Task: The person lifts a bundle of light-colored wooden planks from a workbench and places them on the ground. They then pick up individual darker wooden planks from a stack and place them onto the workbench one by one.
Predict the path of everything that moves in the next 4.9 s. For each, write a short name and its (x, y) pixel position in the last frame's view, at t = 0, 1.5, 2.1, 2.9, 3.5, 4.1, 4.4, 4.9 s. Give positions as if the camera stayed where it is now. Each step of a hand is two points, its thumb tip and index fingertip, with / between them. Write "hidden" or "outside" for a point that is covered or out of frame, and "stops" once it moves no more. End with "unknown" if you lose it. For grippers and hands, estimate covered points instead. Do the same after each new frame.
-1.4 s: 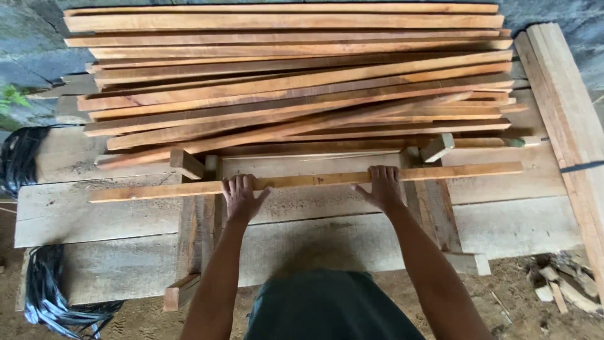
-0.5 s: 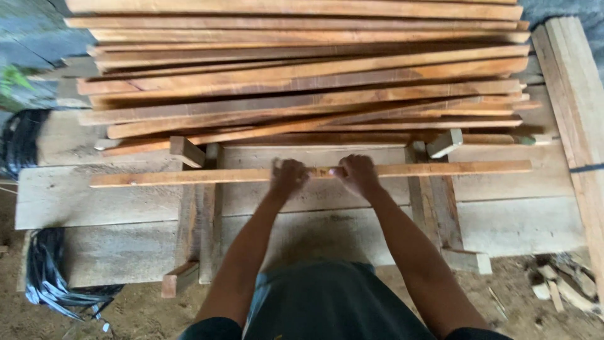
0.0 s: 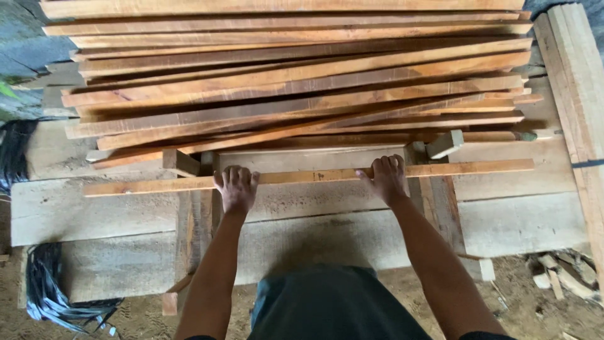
left hand: (256, 173)/(247, 176) (266, 171)/(252, 169) (266, 170)/(251, 168) (267, 171)/(252, 168) (266, 172)/(248, 174) (278, 170)/(253, 170) (273, 171)/(251, 169) (272, 174)/(250, 177)
right hand: (357, 174)/(376, 171) (357, 174)/(370, 154) (355, 172)/(371, 151) (356, 174)/(373, 162) (355, 172)/(373, 168) (337, 180)/(357, 170) (344, 174)/(358, 168) (346, 173)/(365, 172)

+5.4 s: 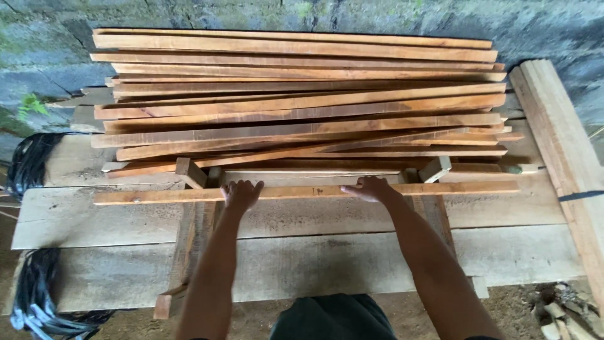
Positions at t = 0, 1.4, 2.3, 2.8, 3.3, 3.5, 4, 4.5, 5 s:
orange-brown wooden plank: (296, 47) (296, 47) (303, 45) (302, 55) (304, 52) (312, 64) (302, 79) (311, 119) (316, 167)
left hand: (265, 182)/(251, 189) (251, 91)/(248, 65) (255, 59)/(248, 31) (245, 65)/(237, 49) (249, 68)/(240, 51) (245, 66)/(240, 58) (239, 82)/(234, 73) (236, 125)/(233, 118) (257, 177)/(237, 162)
right hand: (343, 189)/(359, 191) (367, 80)/(380, 57) (370, 64)/(382, 39) (383, 59)/(387, 55) (376, 69)/(377, 41) (375, 69)/(376, 48) (387, 74)/(394, 65) (400, 121)/(405, 107) (396, 172)/(414, 154)

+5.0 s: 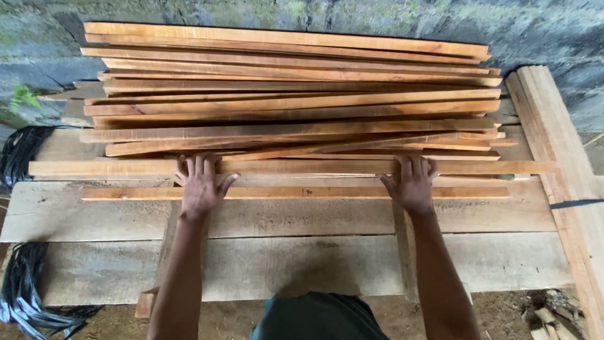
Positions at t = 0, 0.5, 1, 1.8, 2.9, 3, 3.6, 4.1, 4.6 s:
orange-brown wooden plank: (294, 167) (300, 193) (303, 190) (307, 189) (302, 190) stops
left hand: (236, 176)/(216, 160) (246, 209)/(228, 193) (248, 201)/(235, 188) (291, 198)/(280, 184) (246, 200)/(233, 189) (244, 192)/(233, 189) (237, 174)/(229, 185) (232, 177)/(228, 184) (232, 178)/(228, 184)
right hand: (376, 174)/(394, 156) (373, 201)/(386, 183) (370, 197)/(381, 181) (323, 198)/(333, 187) (358, 196)/(370, 190) (359, 188)/(369, 189) (360, 177)/(376, 190) (361, 178)/(371, 184) (367, 161)/(374, 170)

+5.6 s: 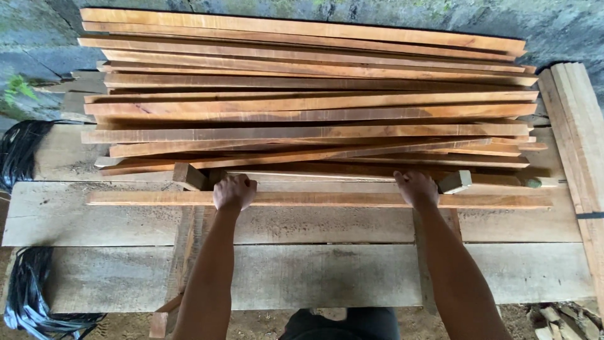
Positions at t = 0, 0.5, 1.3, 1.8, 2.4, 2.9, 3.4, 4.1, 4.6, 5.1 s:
orange-brown wooden plank: (304, 27) (304, 27) (304, 27) (304, 27) (304, 27) (304, 27) (304, 27) (311, 33) (310, 40) (315, 56)
left hand: (246, 186)/(247, 190) (250, 186)/(248, 190) (251, 194)/(246, 193) (275, 191)/(259, 194) (266, 118)/(261, 105) (258, 89)/(254, 69) (253, 49)/(251, 26) (260, 40)/(254, 22) (262, 37)/(251, 27) (253, 58)/(248, 36)
right hand: (395, 177)/(404, 185) (394, 179)/(401, 187) (401, 180)/(408, 195) (397, 187)/(401, 192) (389, 107)/(394, 111) (384, 83)/(383, 69) (379, 43)/(387, 16) (375, 37)/(385, 27) (379, 40)/(384, 34) (384, 56)/(394, 43)

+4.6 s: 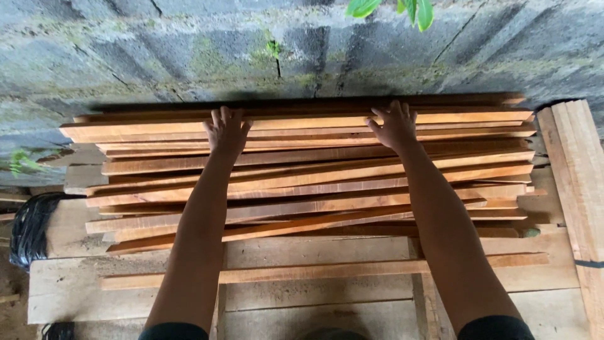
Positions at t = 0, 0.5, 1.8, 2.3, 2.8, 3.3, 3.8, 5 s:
orange-brown wooden plank: (298, 124) (306, 134) (311, 238) (314, 240) (312, 259) (307, 283) (310, 299) (312, 293)
left hand: (250, 125)/(238, 115) (243, 137)/(236, 119) (258, 248)/(243, 232) (257, 247)/(246, 240) (272, 265)/(258, 255) (265, 291)/(248, 275) (263, 311)/(250, 302) (253, 310)/(254, 308)
right hand: (370, 123)/(375, 112) (376, 134)/(386, 121) (385, 246)/(396, 231) (394, 240)/(406, 233) (390, 263)/(405, 251) (385, 292)/(406, 283) (373, 305)/(388, 293) (371, 288)/(373, 290)

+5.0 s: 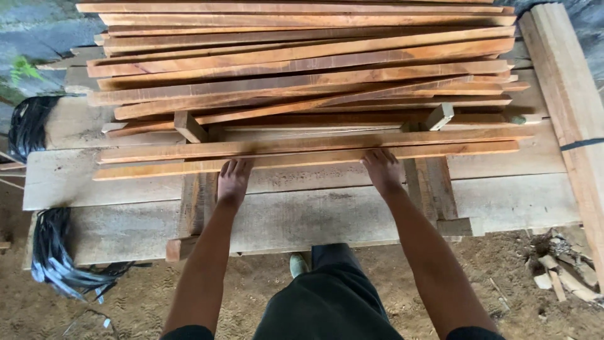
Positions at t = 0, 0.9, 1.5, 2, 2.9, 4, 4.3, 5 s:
left hand: (251, 168)/(253, 166) (245, 175)/(253, 160) (255, 170)/(258, 158) (262, 169)/(257, 166) (260, 170)/(254, 166) (255, 138)/(249, 147) (253, 139)/(250, 145) (246, 85)/(242, 83)
right hand: (364, 159)/(366, 157) (364, 159)/(367, 154) (361, 157)/(367, 151) (359, 151)/(369, 152) (359, 152)/(374, 149) (353, 116)/(363, 127) (352, 117)/(364, 127) (362, 71)/(366, 66)

